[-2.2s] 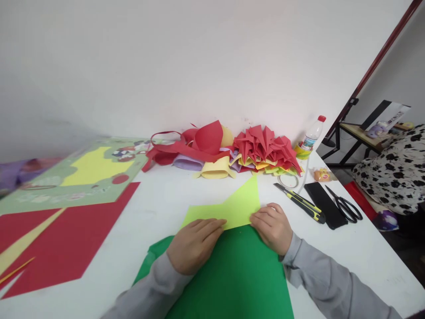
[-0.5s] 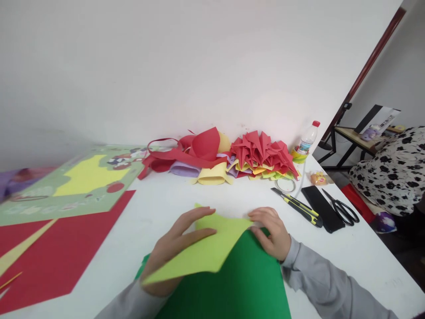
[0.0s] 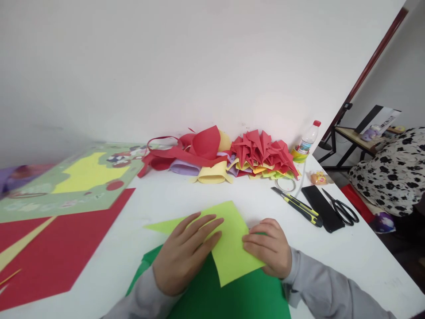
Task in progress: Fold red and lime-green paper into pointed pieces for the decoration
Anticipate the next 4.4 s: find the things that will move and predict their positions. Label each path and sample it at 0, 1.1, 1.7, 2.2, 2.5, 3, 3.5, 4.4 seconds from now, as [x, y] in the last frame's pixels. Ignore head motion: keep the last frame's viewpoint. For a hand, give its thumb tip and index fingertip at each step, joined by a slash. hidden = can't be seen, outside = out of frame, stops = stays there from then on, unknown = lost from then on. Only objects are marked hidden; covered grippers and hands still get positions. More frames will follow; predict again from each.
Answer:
lime-green pointed paper: [227, 237] [242, 232] [230, 227] [218, 237] [226, 227] [225, 230] [223, 229] [217, 239]
black and yellow utility knife: [300, 207] [300, 207] [300, 207] [290, 199] [283, 200] [275, 209] [270, 203] [273, 231]
left hand: [206, 241]/[220, 237] [171, 214]/[181, 204] [206, 275]/[234, 272] [173, 238]/[188, 224] [220, 264]/[221, 233] [201, 271]/[209, 233] [197, 277]/[216, 229] [176, 257]/[193, 246]
right hand: [256, 256]/[240, 248] [254, 257]/[248, 249] [278, 208]/[274, 212] [293, 205]/[290, 197] [287, 206]/[282, 200] [277, 214]/[272, 209] [270, 208]/[265, 205] [277, 235]/[268, 237]

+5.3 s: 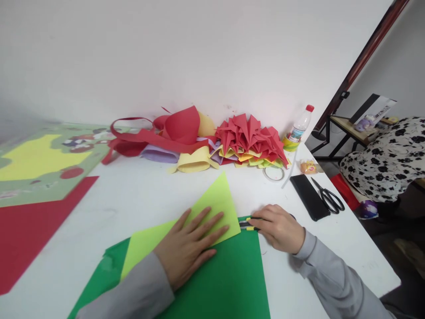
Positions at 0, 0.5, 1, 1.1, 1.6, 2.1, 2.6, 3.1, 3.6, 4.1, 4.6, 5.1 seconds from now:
black and yellow utility knife: [254, 222] [254, 222] [254, 223] [254, 222] [257, 224] [250, 227] [253, 230] [251, 234] [246, 234] [244, 235] [245, 235] [237, 237]
left hand: [216, 250]/[229, 229] [216, 253]/[227, 224] [217, 252]/[227, 223] [217, 251]/[227, 223] [217, 252]/[227, 223] [217, 252]/[226, 220] stops
right hand: [261, 228]/[249, 224] [266, 228]/[249, 220] [266, 229]/[249, 221] [266, 229]/[249, 221] [268, 232]/[251, 224] [261, 234]/[245, 226] [265, 236]/[248, 227] [263, 242]/[248, 231] [258, 241]/[243, 230] [256, 239]/[240, 231] [257, 240]/[243, 232] [251, 244]/[235, 233]

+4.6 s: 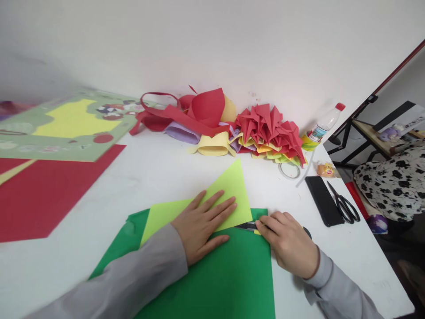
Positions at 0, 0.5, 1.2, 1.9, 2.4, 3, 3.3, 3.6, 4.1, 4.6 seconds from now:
lime-green pointed paper: [228, 192] [228, 192] [229, 192] [235, 196] [236, 197] [236, 196] [236, 197] [236, 196] [238, 195] [241, 198]
black and yellow utility knife: [259, 228] [252, 228] [255, 228] [256, 227] [255, 227] [254, 229] [250, 229] [251, 230] [252, 228] [256, 226]
left hand: [230, 238]/[238, 206] [230, 238]/[237, 205] [231, 239]/[238, 203] [222, 227]/[232, 206] [222, 223]/[232, 202] stops
right hand: [269, 234]/[255, 223] [262, 237]/[248, 223] [267, 235]/[252, 224] [269, 231]/[253, 222] [264, 233]/[252, 224] [265, 235]/[251, 225] [261, 235]/[248, 225] [261, 236]/[248, 227] [263, 234]/[250, 225] [265, 231]/[253, 223]

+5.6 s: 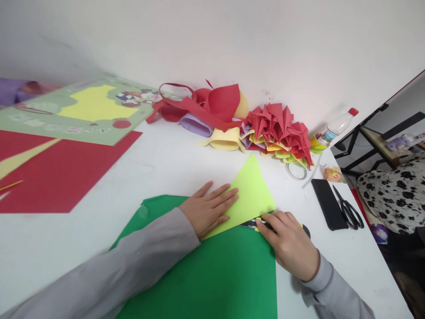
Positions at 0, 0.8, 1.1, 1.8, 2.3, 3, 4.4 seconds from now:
black and yellow utility knife: [258, 225] [256, 227] [256, 227] [258, 225] [255, 225] [257, 228] [246, 232]
right hand: [268, 231]/[257, 222] [265, 233]/[254, 224] [263, 234]/[253, 225] [269, 231]/[256, 223] [263, 233]/[253, 225] [266, 234]/[254, 227] [254, 240]/[243, 231]

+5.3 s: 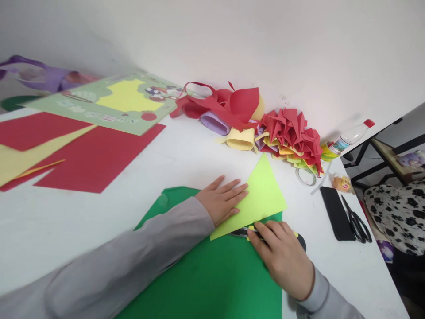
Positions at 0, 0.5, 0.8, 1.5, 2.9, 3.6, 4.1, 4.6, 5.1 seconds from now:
lime-green pointed paper: [259, 195] [260, 194] [259, 194] [259, 194] [255, 195] [265, 178] [255, 197] [256, 196] [263, 191]
lime-green paper strip: hidden hidden hidden hidden hidden [249, 205] [190, 179] [98, 138] [98, 138]
black and yellow utility knife: [252, 233] [250, 235] [249, 236] [246, 237] [307, 195] [321, 215] stops
right hand: [259, 243]/[248, 232] [257, 244]/[246, 234] [255, 245]/[245, 235] [251, 247]/[241, 237] [312, 205]/[306, 193] [286, 206]/[285, 193] [283, 207]/[280, 197] [278, 206]/[278, 198] [288, 206]/[282, 197]

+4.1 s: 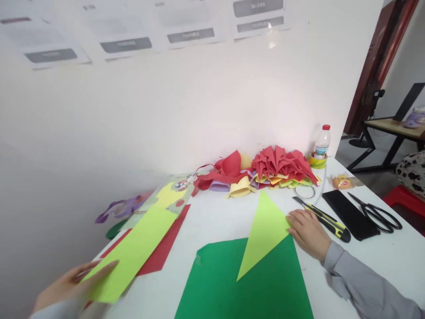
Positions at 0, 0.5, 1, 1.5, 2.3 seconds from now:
lime-green pointed paper: [264, 229] [265, 227] [271, 220] [270, 220] [282, 219]
lime-green paper strip: [213, 235] [155, 232] stops
right hand: [290, 226]/[286, 219] [288, 228]/[285, 221] [298, 224]/[289, 218] [296, 226]/[291, 226] [290, 223]/[278, 218]

